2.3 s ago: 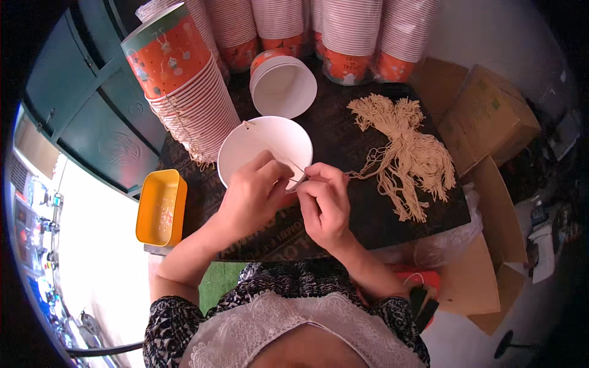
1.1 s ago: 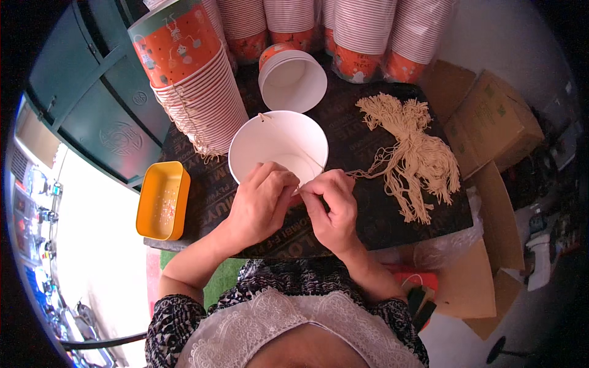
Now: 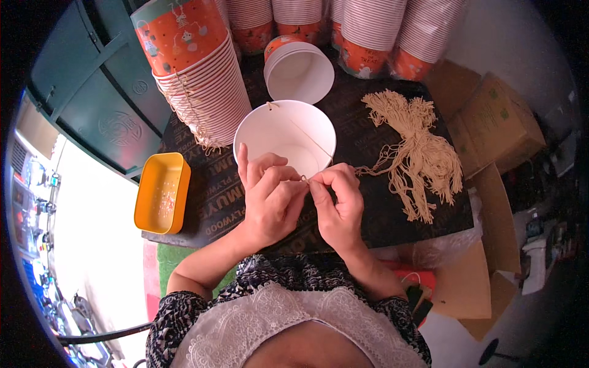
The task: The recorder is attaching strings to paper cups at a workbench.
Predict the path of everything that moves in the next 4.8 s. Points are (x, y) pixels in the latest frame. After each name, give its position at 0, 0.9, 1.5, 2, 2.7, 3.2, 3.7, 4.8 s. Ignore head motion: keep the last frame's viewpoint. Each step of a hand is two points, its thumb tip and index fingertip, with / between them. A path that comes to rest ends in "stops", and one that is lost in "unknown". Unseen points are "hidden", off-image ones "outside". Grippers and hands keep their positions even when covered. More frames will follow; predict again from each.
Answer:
orange paper cup with white interior: (284, 144) (288, 143) (298, 145) (301, 141) (243, 142) (67, 96) outside (174, 1)
beige string: (322, 150) (326, 149) (331, 140) (335, 141) hidden hidden (121, 51) (173, 37)
left hand: (299, 188)/(300, 184) (300, 186)/(301, 179) (291, 195)/(294, 192) (275, 188)/(275, 174) (206, 218)/(193, 211) (39, 134)/(38, 131) unknown
right hand: (310, 182)/(316, 184) (315, 177)/(320, 177) (332, 165)/(325, 150) (318, 190)/(320, 173) (291, 203)/(293, 197) (340, 193)/(337, 178) (350, 194)/(342, 191) (345, 198)/(336, 197)

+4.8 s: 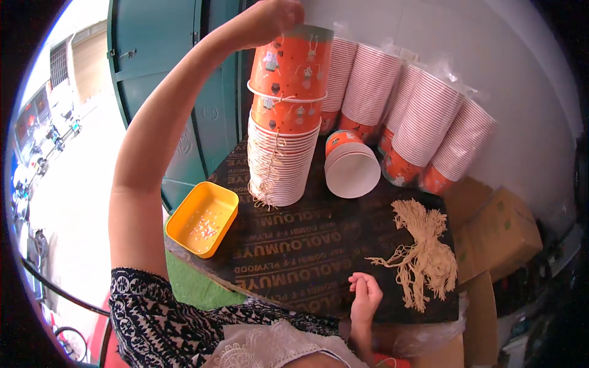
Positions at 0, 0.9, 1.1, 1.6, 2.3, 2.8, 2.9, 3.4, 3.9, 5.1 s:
orange paper cup with white interior: (292, 64) (293, 93) stops
orange paper cup with white interior: (353, 173) (353, 173) (353, 173) (353, 173) (353, 173) (350, 176) (352, 177) (361, 197) (346, 232) (328, 232)
beige string: (287, 99) (280, 135) (280, 135) hidden hidden hidden hidden hidden hidden hidden
left hand: (288, 23)/(290, 20) (291, 64)/(295, 61) (289, 64)/(294, 61) (282, 61)/(284, 58) (345, 158)/(338, 155) (326, 175)/(321, 174) (327, 175)/(322, 173) (330, 186)/(334, 179) (313, 198)/(328, 191) (330, 247)/(337, 234)
right hand: (360, 278)/(353, 276) (360, 280)/(354, 278) (360, 281)/(354, 278) (360, 281)/(353, 278) (374, 217)/(378, 210) (371, 182)/(377, 184) (372, 183)/(377, 185) (386, 202)/(385, 209) (382, 230)/(382, 239) (339, 265)/(341, 261)

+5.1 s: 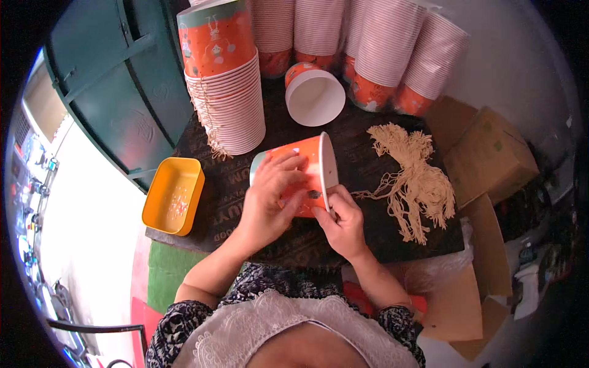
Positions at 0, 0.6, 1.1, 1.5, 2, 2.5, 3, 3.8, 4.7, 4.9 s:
orange paper cup with white interior: (296, 175) (294, 185) (296, 181) (300, 181) (294, 177) (295, 169) (292, 171) (301, 160) stops
left hand: (298, 191)/(302, 175) (305, 205)/(307, 196) (310, 208)/(310, 198) (310, 205)/(308, 204) (244, 181)/(244, 175) (160, 189)/(157, 194) (184, 179)/(188, 169) (275, 195)/(280, 183) (335, 223)/(337, 195) (335, 230)/(335, 232)
right hand: (316, 209)/(318, 204) (317, 214)/(317, 197) (309, 216)/(312, 200) (309, 220)/(314, 209) (320, 205)/(322, 198) (289, 215)/(290, 202) (394, 171)/(391, 166) (387, 171)/(386, 169) (354, 208)/(358, 206) (363, 213)/(365, 214)

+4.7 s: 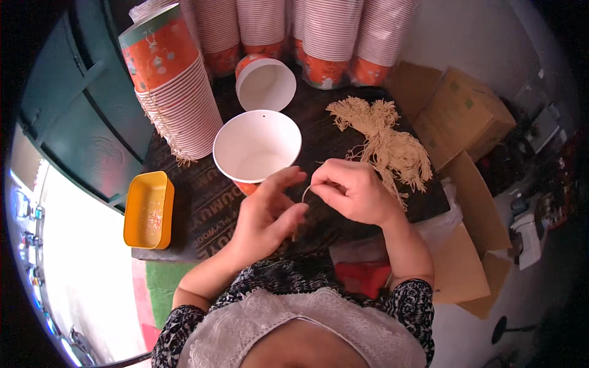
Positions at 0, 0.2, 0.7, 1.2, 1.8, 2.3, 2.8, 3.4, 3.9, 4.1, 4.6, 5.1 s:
orange paper cup with white interior: (257, 150) (257, 150) (257, 150) (257, 150) (254, 165) (258, 170) (259, 170) (253, 168) stops
beige string: (307, 190) (315, 199) (302, 231) (342, 219) (348, 221) (349, 218) (347, 217) (346, 216) (343, 219) (300, 191) (294, 175) (293, 173)
left hand: (301, 205)/(298, 176) (304, 213)/(306, 214) (287, 225)/(283, 222) (254, 212)/(252, 209) (256, 204)/(254, 200) (249, 196)/(248, 192) (255, 191)/(255, 187) (273, 196)/(270, 195) (284, 194)/(284, 197) (287, 190)/(287, 188) stops
right hand: (318, 186)/(320, 183) (328, 189)/(330, 190) (314, 214)/(308, 198) (283, 217)/(285, 218) (295, 209)/(302, 210) (293, 209)/(299, 211) (291, 205)/(297, 208) (282, 205)/(286, 205) (285, 200)/(282, 203) (306, 194)/(303, 191) (304, 176)/(307, 180) (297, 180)/(300, 173)

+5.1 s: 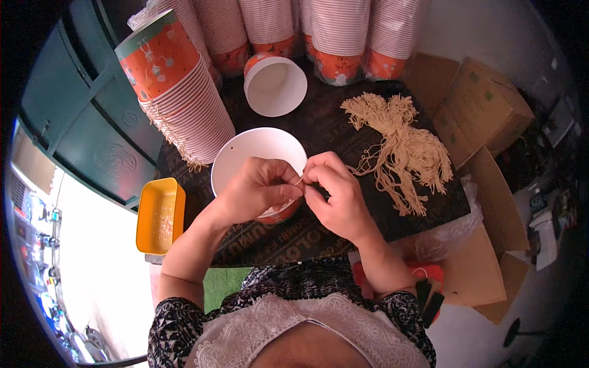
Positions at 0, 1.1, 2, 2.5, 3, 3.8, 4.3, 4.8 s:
beige string: (302, 180) (304, 174) (303, 176) (306, 185) (301, 183) (298, 187) (301, 188) (323, 194)
left hand: (297, 195)/(297, 192) (295, 189)/(292, 181) (291, 189)/(286, 183) (285, 178)/(282, 176) (291, 196)/(284, 190) (292, 187)/(288, 181) (296, 195)/(291, 189) (289, 193)/(287, 190)
right hand: (307, 188)/(308, 180) (310, 179)/(302, 169) (308, 193)/(312, 190) (314, 201)/(314, 200) (306, 182)/(309, 179) (302, 191)/(301, 188) (307, 188)/(300, 190) (337, 187)/(335, 179)

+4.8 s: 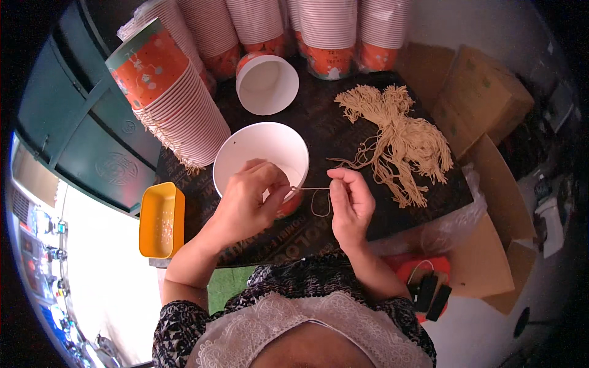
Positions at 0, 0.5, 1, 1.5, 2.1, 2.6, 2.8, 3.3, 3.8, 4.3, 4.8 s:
orange paper cup with white interior: (261, 165) (263, 167) (254, 166) (277, 204) (225, 174) (245, 165) (245, 165) (245, 165) (247, 165) (246, 176) (246, 177)
beige string: (318, 190) (318, 193) (290, 183) (280, 175) (268, 164) (303, 160) (301, 166) (289, 175) (293, 172) (294, 167) (294, 164)
left hand: (283, 190)/(281, 188) (276, 196)/(277, 196) (280, 189)/(276, 188) (222, 240)/(241, 226) (256, 208)/(246, 206) (311, 229)/(301, 211) (310, 232)/(304, 220) (283, 237)/(280, 235) (226, 205)/(223, 191) (251, 219)/(249, 211) (237, 218)/(236, 214)
right hand: (332, 181)/(329, 174) (336, 174)/(341, 167) (292, 192)/(295, 170) (310, 174)/(313, 180) (316, 179)/(307, 181) (351, 170)/(343, 173) (342, 175)/(329, 176) (296, 230)/(290, 223) (292, 218)/(296, 218) (294, 213)/(298, 216) (292, 208)/(296, 211)

